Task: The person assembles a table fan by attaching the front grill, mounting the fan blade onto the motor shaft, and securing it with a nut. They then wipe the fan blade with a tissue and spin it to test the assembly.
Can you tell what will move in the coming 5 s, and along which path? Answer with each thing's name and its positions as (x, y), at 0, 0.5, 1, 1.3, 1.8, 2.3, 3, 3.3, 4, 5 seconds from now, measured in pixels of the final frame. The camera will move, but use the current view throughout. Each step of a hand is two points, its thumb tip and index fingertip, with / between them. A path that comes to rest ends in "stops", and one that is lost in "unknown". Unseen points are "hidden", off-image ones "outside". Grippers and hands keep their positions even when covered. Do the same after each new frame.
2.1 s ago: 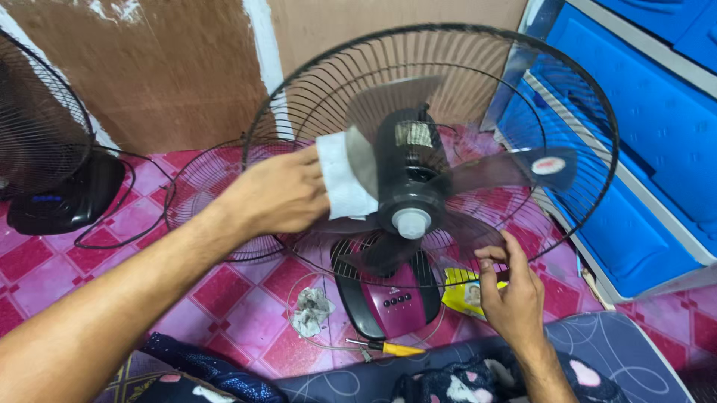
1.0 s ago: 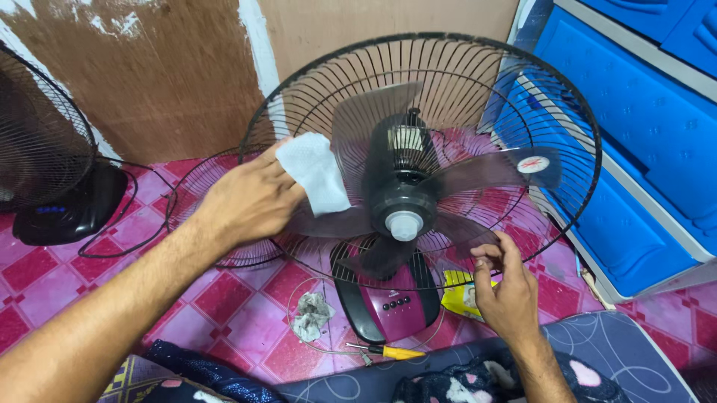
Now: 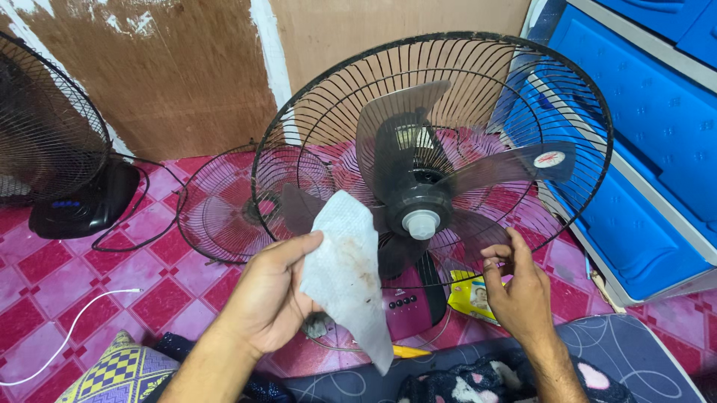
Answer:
white tissue wipe: (347, 269) (330, 229) (349, 268) (353, 283) (361, 282) (373, 300) (386, 299) (383, 310) (385, 313) (329, 312)
left hand: (316, 237)/(353, 241) (285, 212)/(324, 195) (316, 249)/(352, 239) (326, 269)/(360, 259) (332, 269)/(372, 260) (338, 271)/(383, 276) (387, 319)/(389, 298) (375, 324)/(373, 301) (381, 327)/(376, 304) (330, 302)/(324, 301)
right hand: (490, 264)/(508, 229) (500, 261)/(530, 225) (493, 269)/(521, 231) (497, 271)/(537, 227) (480, 271)/(476, 264) (437, 318)/(405, 285) (430, 330)/(410, 286) (452, 258)/(439, 227) (402, 278)/(404, 251) (444, 264)/(470, 220)

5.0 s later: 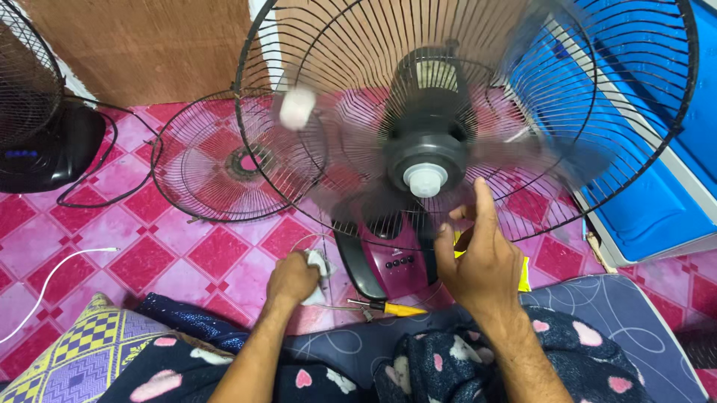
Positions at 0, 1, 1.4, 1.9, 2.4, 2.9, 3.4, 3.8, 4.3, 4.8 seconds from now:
white tissue wipe: (316, 278) (326, 299) stops
left hand: (316, 266)/(309, 264) (311, 217)/(323, 210) (311, 215)/(326, 220) (310, 216)/(323, 214) (307, 221)/(269, 197) (307, 223)/(277, 196) stops
right hand: (447, 228)/(483, 179) (466, 223)/(518, 174) (452, 234)/(484, 196) (461, 228)/(473, 194) (470, 225)/(519, 174) (461, 232)/(471, 196) (490, 222)/(554, 175) (450, 238)/(446, 226) (479, 225)/(540, 175) (449, 243)/(445, 220)

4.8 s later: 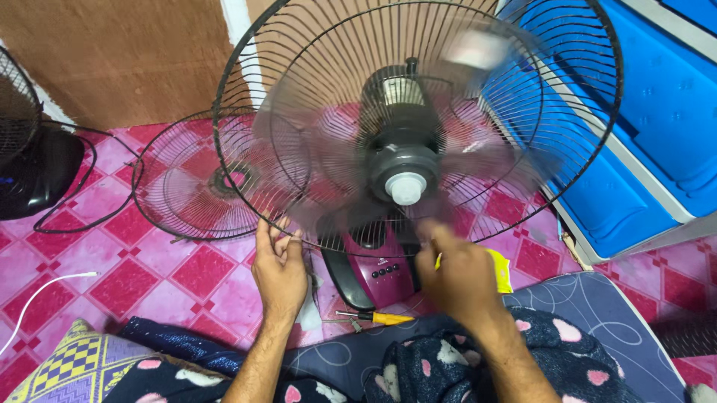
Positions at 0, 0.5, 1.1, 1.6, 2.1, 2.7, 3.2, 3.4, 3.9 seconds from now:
right hand: (429, 248)/(423, 226) (414, 283)/(408, 281) (429, 282)/(423, 280) (462, 227)/(508, 181) (436, 247)/(445, 194) (438, 242)/(454, 191) (428, 250)/(441, 197) (424, 248)/(422, 204) (432, 247)/(449, 195)

